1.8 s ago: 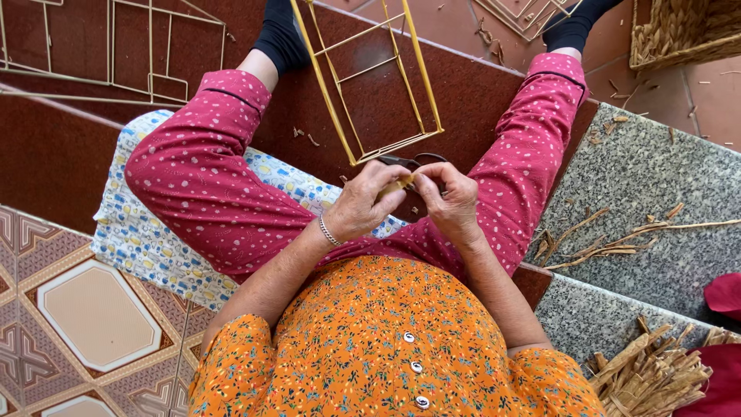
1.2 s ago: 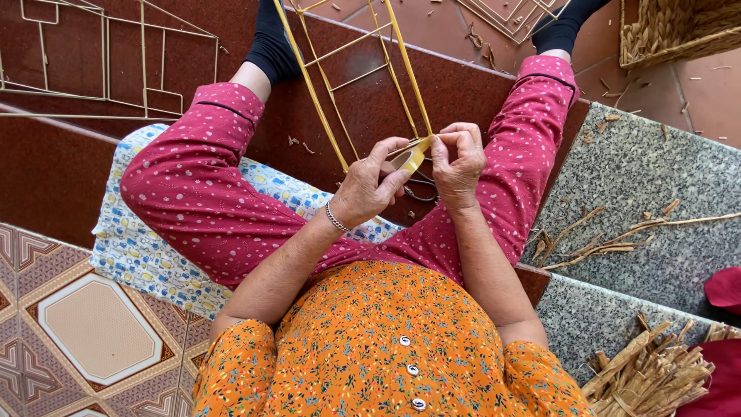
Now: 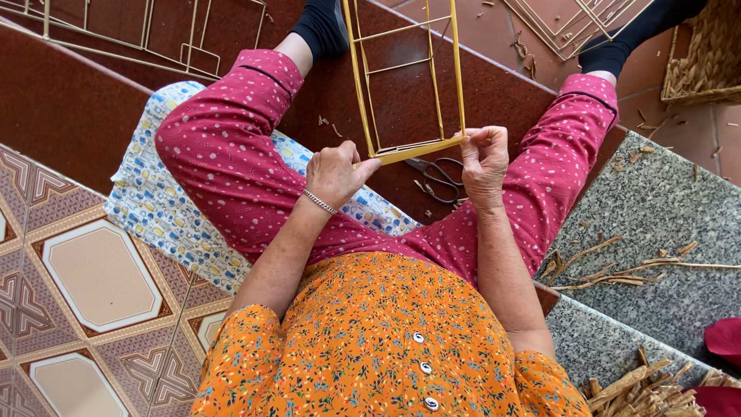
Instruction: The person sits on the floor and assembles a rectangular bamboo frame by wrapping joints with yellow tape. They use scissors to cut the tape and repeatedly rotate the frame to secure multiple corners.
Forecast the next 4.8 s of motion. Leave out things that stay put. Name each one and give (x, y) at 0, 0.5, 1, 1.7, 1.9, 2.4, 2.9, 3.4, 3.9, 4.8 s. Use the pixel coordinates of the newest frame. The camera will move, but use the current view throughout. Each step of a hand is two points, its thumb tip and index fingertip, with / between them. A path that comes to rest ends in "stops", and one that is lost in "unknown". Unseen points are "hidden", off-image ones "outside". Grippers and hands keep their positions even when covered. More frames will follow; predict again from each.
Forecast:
yellow rectangular wire frame: (405, 67) (408, 65) (413, 54) (415, 29) (410, 13) (422, 32) (422, 38) stops
roll of yellow tape: (357, 166) (321, 160) (330, 139) (332, 132) (332, 137) (377, 137) hidden hidden hidden hidden
black metal scissors: (435, 176) (435, 176) (435, 176) (424, 169) (421, 171) (434, 165) (427, 197) (400, 182) (390, 183) (429, 163)
left hand: (379, 163)/(355, 164) (374, 152)/(369, 148) (383, 144)/(379, 137) (401, 138)/(390, 137) (402, 141)/(390, 140) (385, 135)/(388, 96) (389, 135)/(382, 133) (387, 138)/(383, 137) (387, 137)/(382, 138) (395, 156)/(390, 151)
right hand: (464, 138)/(476, 136) (455, 142)/(453, 141) (456, 126)/(461, 122) (442, 170)/(445, 165) (434, 167)/(436, 165) (428, 176)/(446, 153) (431, 198)/(425, 187) (407, 176)/(406, 158) (398, 171)/(401, 160) (434, 178)/(439, 157)

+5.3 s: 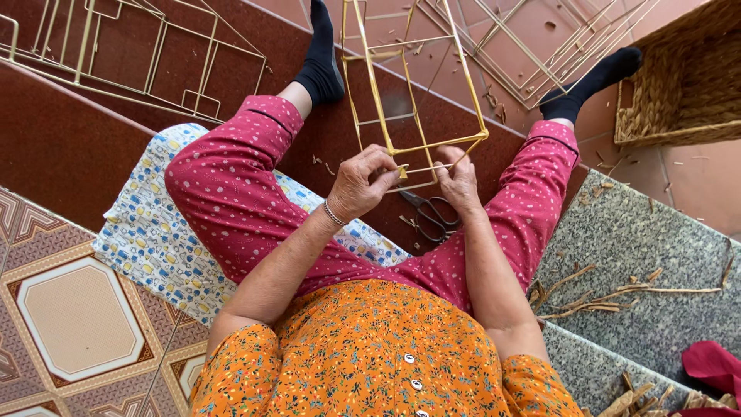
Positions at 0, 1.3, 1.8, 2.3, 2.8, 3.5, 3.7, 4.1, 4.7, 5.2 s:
yellow rectangular wire frame: (411, 83) (449, 86) (449, 86) (449, 86) (449, 86) (443, 103) (434, 103) (422, 106) (429, 109) (439, 105)
roll of yellow tape: (394, 174) (405, 195) (428, 196) (426, 203) (436, 191) (406, 198) (348, 196) (343, 176) (339, 172) (335, 168)
left hand: (396, 172)/(391, 169) (406, 173)/(415, 167) (436, 200)/(442, 191) (439, 210)/(439, 188) (433, 212)/(437, 200) (401, 203)/(404, 196) (375, 197)/(363, 195) (371, 175)/(346, 172) (386, 186)/(378, 174) (395, 177)/(396, 169)
right hand: (438, 165)/(446, 148) (504, 126)/(504, 116) (451, 193)/(453, 185) (454, 190)/(462, 194) (490, 158)/(495, 163) (490, 158)/(510, 148) (489, 160)/(507, 154) (488, 161)/(505, 156) (468, 178)/(472, 167) (490, 168)/(513, 160)

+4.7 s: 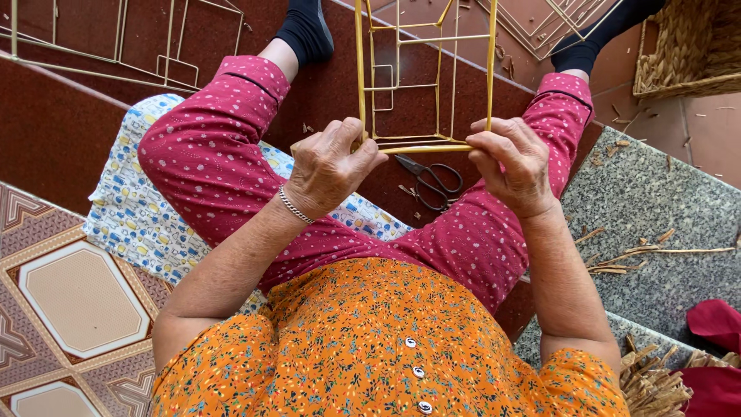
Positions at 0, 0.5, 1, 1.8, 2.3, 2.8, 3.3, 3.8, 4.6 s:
yellow rectangular wire frame: (425, 72) (435, 65) (442, 64) (439, 56) (431, 60) (436, 57) (436, 55) (434, 56) (444, 45)
roll of yellow tape: (328, 145) (323, 141) hidden hidden (380, 139) hidden hidden hidden (398, 173)
black metal scissors: (430, 181) (430, 181) (430, 181) (430, 181) (423, 173) (417, 173) (420, 213) (406, 203) (411, 174)
left hand: (380, 159)/(370, 147) (390, 150)/(391, 141) (414, 166)/(404, 163) (401, 131)/(388, 129) (381, 151)/(372, 115) (386, 149)/(376, 150) (382, 150)/(376, 144) (384, 156)/(381, 148) (401, 176)/(397, 171)
right hand: (471, 149)/(476, 137) (496, 138)/(522, 129) (470, 141)/(456, 146) (443, 129)/(439, 140) (428, 177)/(428, 172) (422, 180)/(433, 158) (430, 231)/(415, 191) (404, 210)/(407, 168) (412, 186)/(420, 163)

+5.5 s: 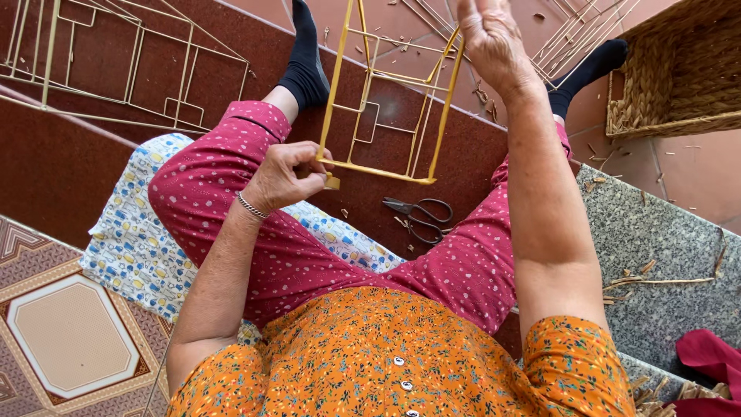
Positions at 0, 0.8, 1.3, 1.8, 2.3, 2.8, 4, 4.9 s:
yellow rectangular wire frame: (388, 86) (429, 106) (428, 108) (428, 108) (429, 104) (433, 98) (435, 95) (432, 123)
roll of yellow tape: (322, 178) (314, 174) (370, 205) (372, 208) (363, 163) hidden (336, 151) (364, 134)
black metal scissors: (419, 215) (419, 215) (419, 215) (419, 215) (419, 215) (419, 215) (419, 215) (410, 203)
left hand: (321, 174)/(323, 168) (304, 164)/(304, 162) (366, 210)/(372, 197) (380, 232)/(373, 189) (376, 165)/(366, 150) (390, 118)/(378, 114) (398, 113)/(396, 109) (377, 130)/(364, 94)
right hand: (468, 2)/outside (427, 190)/(415, 187) (400, 218)/(406, 197) (409, 192)/(413, 197) (464, 117)/(471, 129) (476, 91)/(479, 94) (458, 93)/(462, 89) (412, 212)/(416, 201)

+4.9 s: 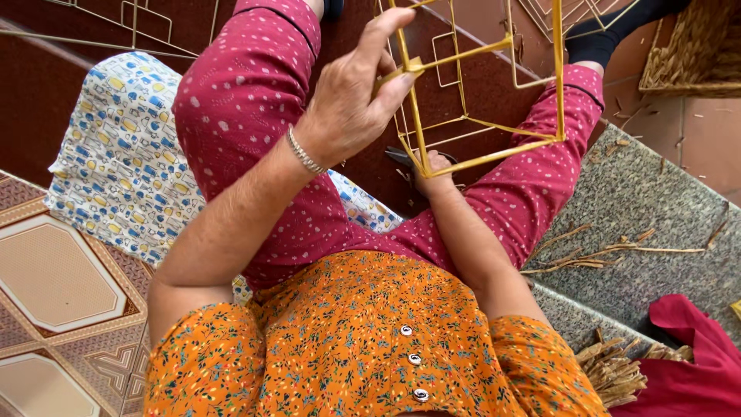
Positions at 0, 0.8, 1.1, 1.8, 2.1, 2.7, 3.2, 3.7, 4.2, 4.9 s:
yellow rectangular wire frame: (477, 76) (479, 55) (481, 52) (483, 56) (490, 53) (483, 51) (483, 51) (483, 51) (458, 63) (436, 76)
roll of yellow tape: (391, 79) hidden hidden hidden hidden hidden hidden (418, 108) (421, 62) (386, 49)
black metal scissors: (411, 162) (403, 185) (432, 222) (416, 172) (429, 167) (415, 214) (425, 199) (435, 181) stops
left hand: (407, 76)/(400, 22) (424, 90)/(408, 89) (421, 89)/(420, 82) (433, 91)/(429, 90) (442, 98)/(435, 94) (414, 131)/(412, 125) (441, 184)/(439, 180) (430, 113)/(427, 106) (414, 16)/(414, 17) outside
right hand: (411, 172)/(416, 160) (406, 204)/(416, 180) (474, 252)/(448, 179) (476, 132)/(457, 153) (475, 121)/(465, 152) (426, 231)/(438, 207) (442, 184)/(448, 178) (444, 136)/(454, 137) (495, 130)/(483, 134) (500, 137)/(503, 125)

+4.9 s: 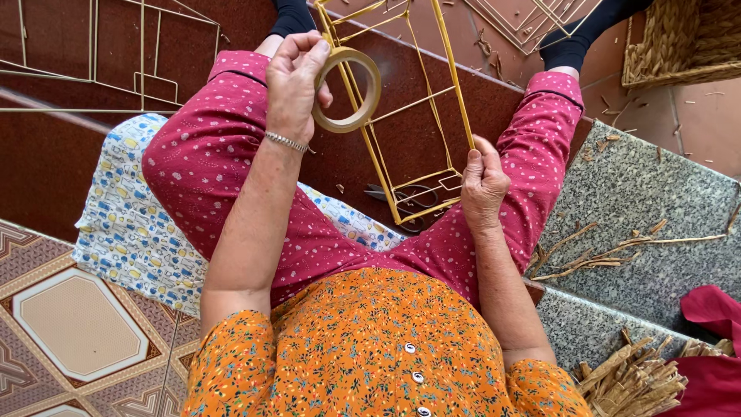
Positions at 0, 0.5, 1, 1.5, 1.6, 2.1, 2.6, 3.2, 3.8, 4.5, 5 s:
roll of yellow tape: (345, 90) (399, 178) (390, 174) (342, 162) (339, 161) (325, 157) (312, 154) (309, 148) (309, 155) (335, 145) (334, 140)
left hand: (326, 42)/(327, 42) (396, 174)/(403, 165) (388, 204)/(390, 170) (358, 158)/(337, 160) (356, 144)/(335, 149) (371, 121)/(347, 119) (376, 129)/(367, 122) (368, 121)/(365, 125) (379, 132)/(373, 127) (349, 142)/(345, 137) (347, 141)/(341, 135)
right hand: (472, 149)/(475, 137) (416, 176)/(417, 163) (440, 155)/(441, 159) (449, 119)/(458, 124) (450, 114)/(458, 116) (454, 82)/(460, 87) (452, 82)/(467, 75) (439, 93)/(452, 98) (390, 125)/(386, 115) (373, 130)/(374, 108) (359, 134)/(356, 127)

